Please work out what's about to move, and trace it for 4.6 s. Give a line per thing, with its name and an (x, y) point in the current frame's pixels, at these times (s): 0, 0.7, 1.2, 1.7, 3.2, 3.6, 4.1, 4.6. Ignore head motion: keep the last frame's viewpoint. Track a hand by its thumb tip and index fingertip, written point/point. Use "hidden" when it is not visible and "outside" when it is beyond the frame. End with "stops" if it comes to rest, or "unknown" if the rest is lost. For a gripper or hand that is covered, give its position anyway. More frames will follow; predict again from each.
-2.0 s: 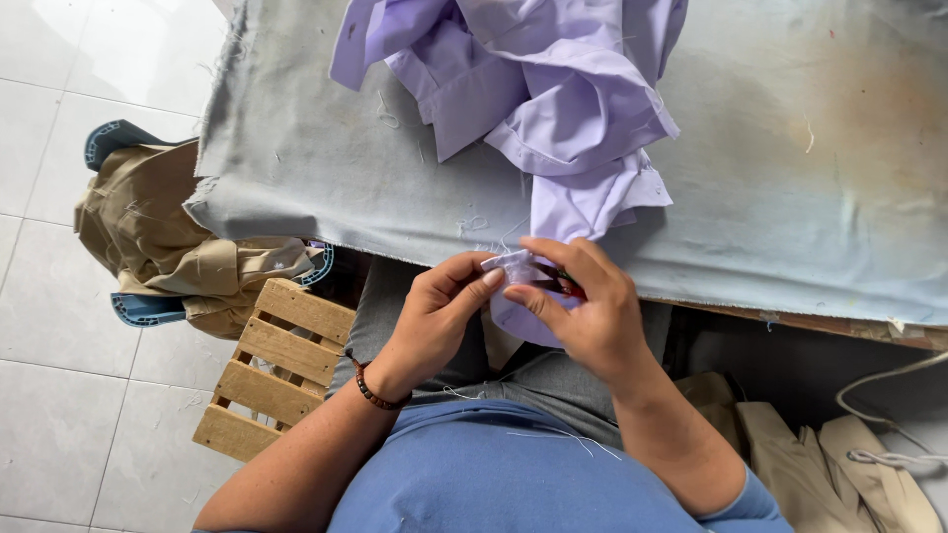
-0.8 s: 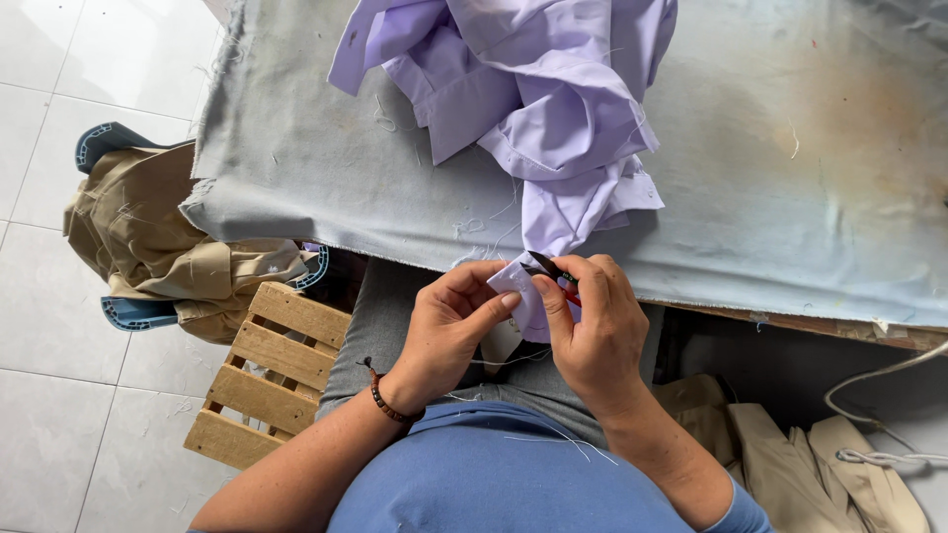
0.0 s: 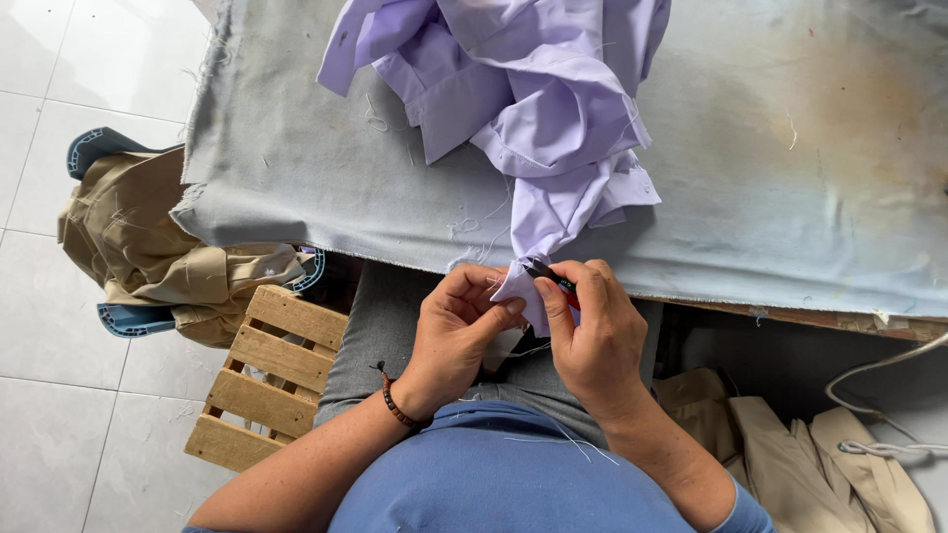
red and black thread snips: (557, 280) (547, 284) (543, 283) (540, 287) (530, 340) (567, 305) (548, 317) (548, 313)
left hand: (521, 299)/(509, 284) (511, 293)/(508, 269) (486, 280)/(503, 270) (487, 278)/(505, 288) (473, 288)/(484, 299) (491, 307)/(497, 296) (502, 310)/(499, 300) (498, 310)/(492, 304)
right hand: (542, 280)/(554, 270) (528, 284)/(545, 272) (522, 283)/(540, 271) (526, 289)/(542, 277) (498, 327)/(504, 324) (552, 309)/(557, 282) (530, 319)/(541, 301) (531, 317)/(544, 299)

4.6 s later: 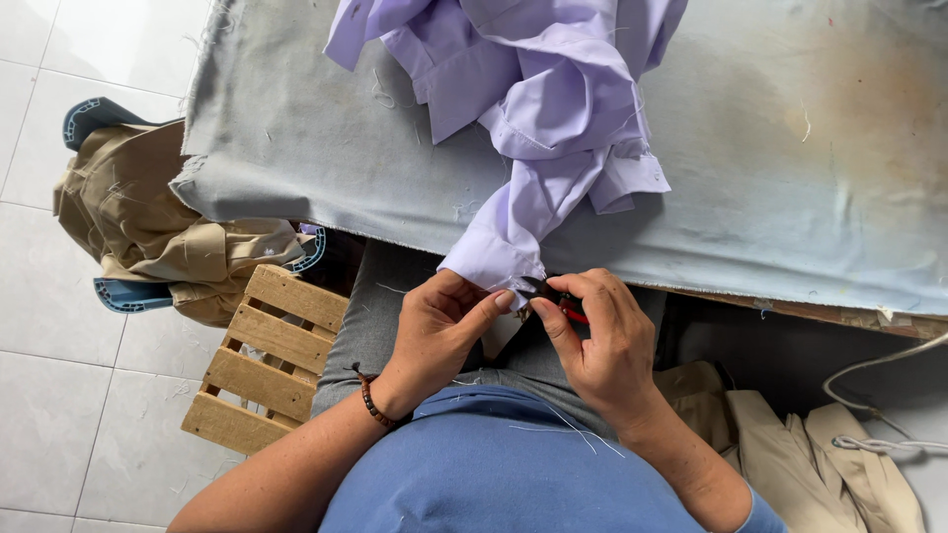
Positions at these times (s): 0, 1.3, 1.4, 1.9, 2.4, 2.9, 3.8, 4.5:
red and black thread snips: (557, 298) (580, 298) (601, 276) (569, 286) (571, 283) (544, 298) (579, 266) (526, 260)
left hand: (505, 293)/(499, 287) (502, 301)/(495, 301) (502, 298)/(495, 296) (508, 287)/(504, 267) (511, 284)/(506, 270) (487, 287)/(495, 288) (487, 312)/(499, 273) (448, 261)/(455, 262)
right hand: (539, 301)/(553, 283) (537, 270)/(535, 271) (576, 253)/(574, 253) (554, 286)/(560, 276) (558, 281)/(565, 278) (528, 302)/(544, 285) (533, 250)/(538, 254) (485, 250)/(486, 212)

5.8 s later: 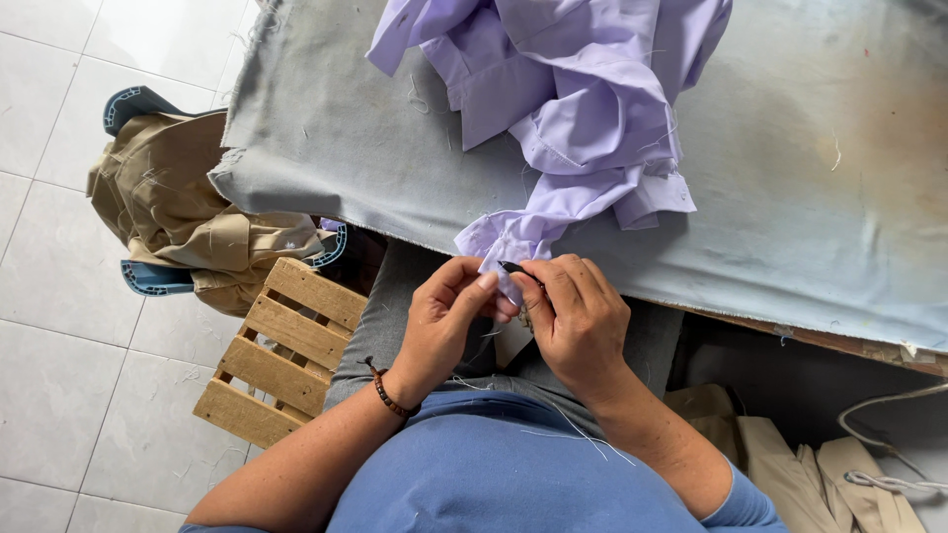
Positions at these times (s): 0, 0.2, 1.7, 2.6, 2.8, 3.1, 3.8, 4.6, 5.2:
red and black thread snips: (520, 272) (543, 273) (609, 250) (552, 265) (552, 266) (563, 280) (568, 295) (571, 304) (559, 309)
left hand: (492, 276)/(500, 268) (488, 269)/(496, 262) (514, 280)/(521, 260) (515, 282)/(522, 262) (515, 283)/(521, 261) (504, 283)/(519, 267) (510, 300)/(517, 310) (519, 310)/(522, 317) (521, 316)/(522, 323)
right hand: (517, 274)/(524, 267) (523, 273)/(535, 257) (580, 250)/(566, 248) (537, 272)/(553, 255) (542, 268)/(554, 259) (548, 276)/(555, 268) (553, 292)/(570, 290) (559, 303)/(577, 300) (543, 310)/(562, 305)

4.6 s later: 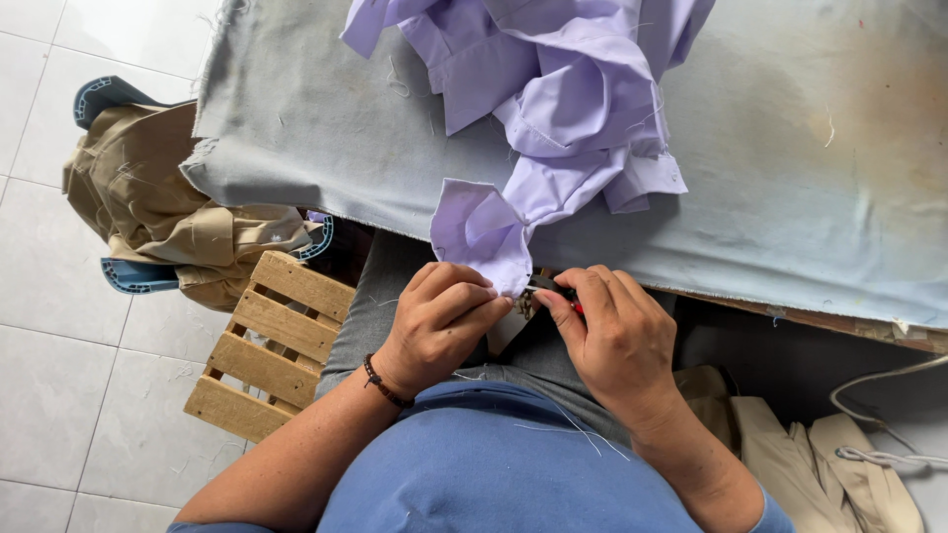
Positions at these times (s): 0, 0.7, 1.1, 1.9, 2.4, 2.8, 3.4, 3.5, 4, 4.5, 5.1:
red and black thread snips: (557, 292) (544, 297) (542, 297) (547, 290) (565, 270) (563, 273) (609, 280) (603, 281) (536, 294) (534, 287) (540, 315)
left hand: (502, 299)/(506, 307) (504, 306)/(507, 313) (507, 309)/(507, 318) (506, 314)/(507, 321) (486, 313)/(494, 319) (491, 286)/(502, 287) (494, 277)/(493, 270) (506, 285)/(499, 273) (511, 302)/(510, 291) (505, 301)/(505, 267) (492, 302)/(488, 240)
right hand: (544, 291)/(563, 287) (528, 298)/(548, 293) (528, 299)/(545, 298) (531, 290)/(547, 280) (515, 276)/(527, 266) (517, 269)/(525, 258) (578, 268)/(587, 277) (555, 276)/(573, 270) (500, 289)/(511, 267) (487, 280)/(503, 256) (497, 290)/(504, 276)

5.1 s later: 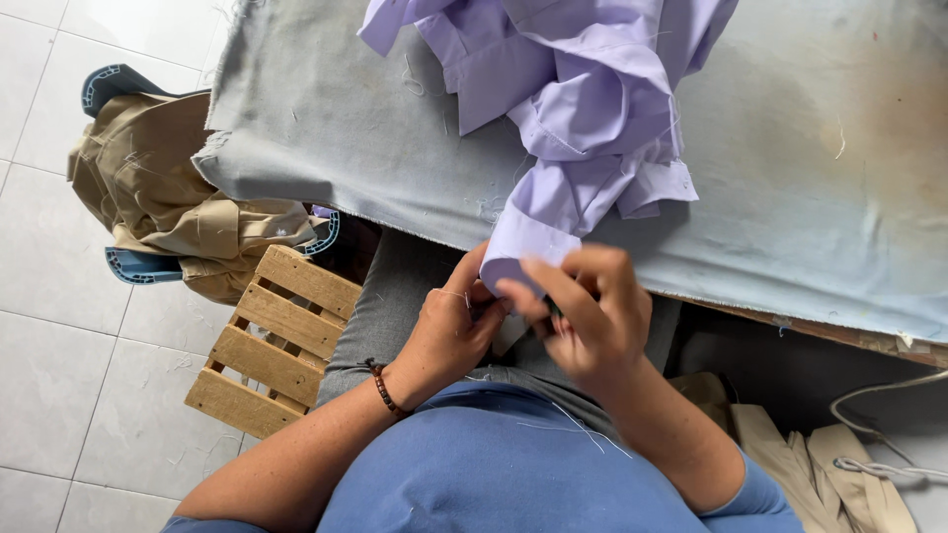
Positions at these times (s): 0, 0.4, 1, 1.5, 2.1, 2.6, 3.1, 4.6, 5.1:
lavender shirt: (560, 86) (564, 83) (565, 96) stops
red and black thread snips: (557, 318) (581, 366) (623, 283) (675, 290) (643, 293) (724, 273) (657, 276) (632, 285) (623, 289)
left hand: (504, 303)/(502, 241) (471, 256)/(490, 230) (564, 304)/(553, 221) (600, 269)/(595, 262) (600, 274)/(595, 268) (612, 273)/(610, 269) (615, 282)/(614, 266) (606, 249)/(598, 255) (606, 250)/(597, 256)
right hand: (515, 292)/(522, 278) (522, 335)/(517, 333) (570, 272)/(575, 264) (619, 275)/(633, 251) (600, 269)/(609, 270) (676, 247)/(662, 271) (624, 259)/(622, 268) (613, 274)/(617, 276) (595, 287)/(611, 273)

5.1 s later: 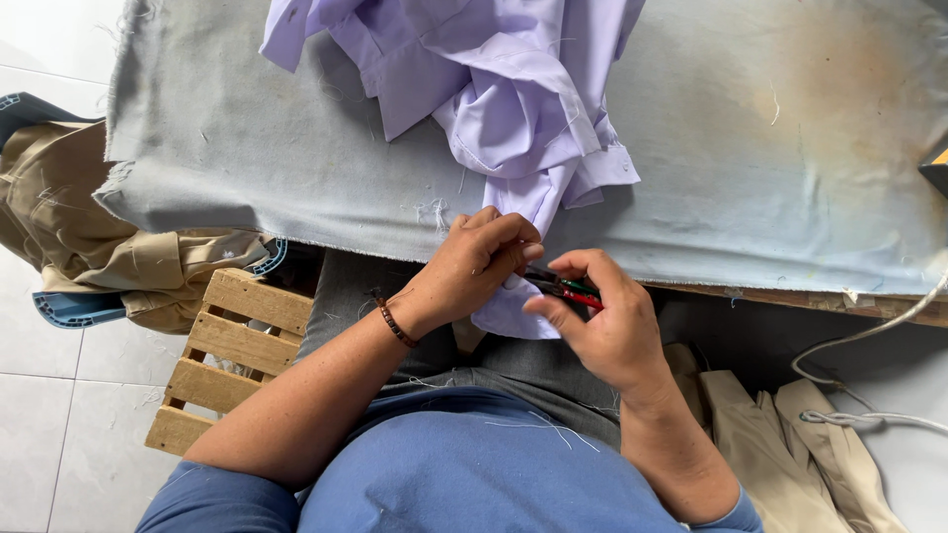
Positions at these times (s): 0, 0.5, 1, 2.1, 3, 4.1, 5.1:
lavender shirt: (484, 98) (485, 98) (484, 100) (468, 34) outside (515, 8) outside
red and black thread snips: (563, 287) (584, 282) (566, 288) (782, 208) hidden (562, 24) hidden
left hand: (539, 251)/(533, 257) (520, 283)/(526, 220) (526, 287)/(536, 221) (503, 242)/(504, 217) outside (423, 101)/(419, 87) (36, 422)/(28, 368)
right hand: (534, 288)/(549, 272) (557, 281)/(564, 267) (550, 282)/(563, 279) (746, 155)/(722, 171) outside (487, 30)/outside (144, 249)/(114, 260)

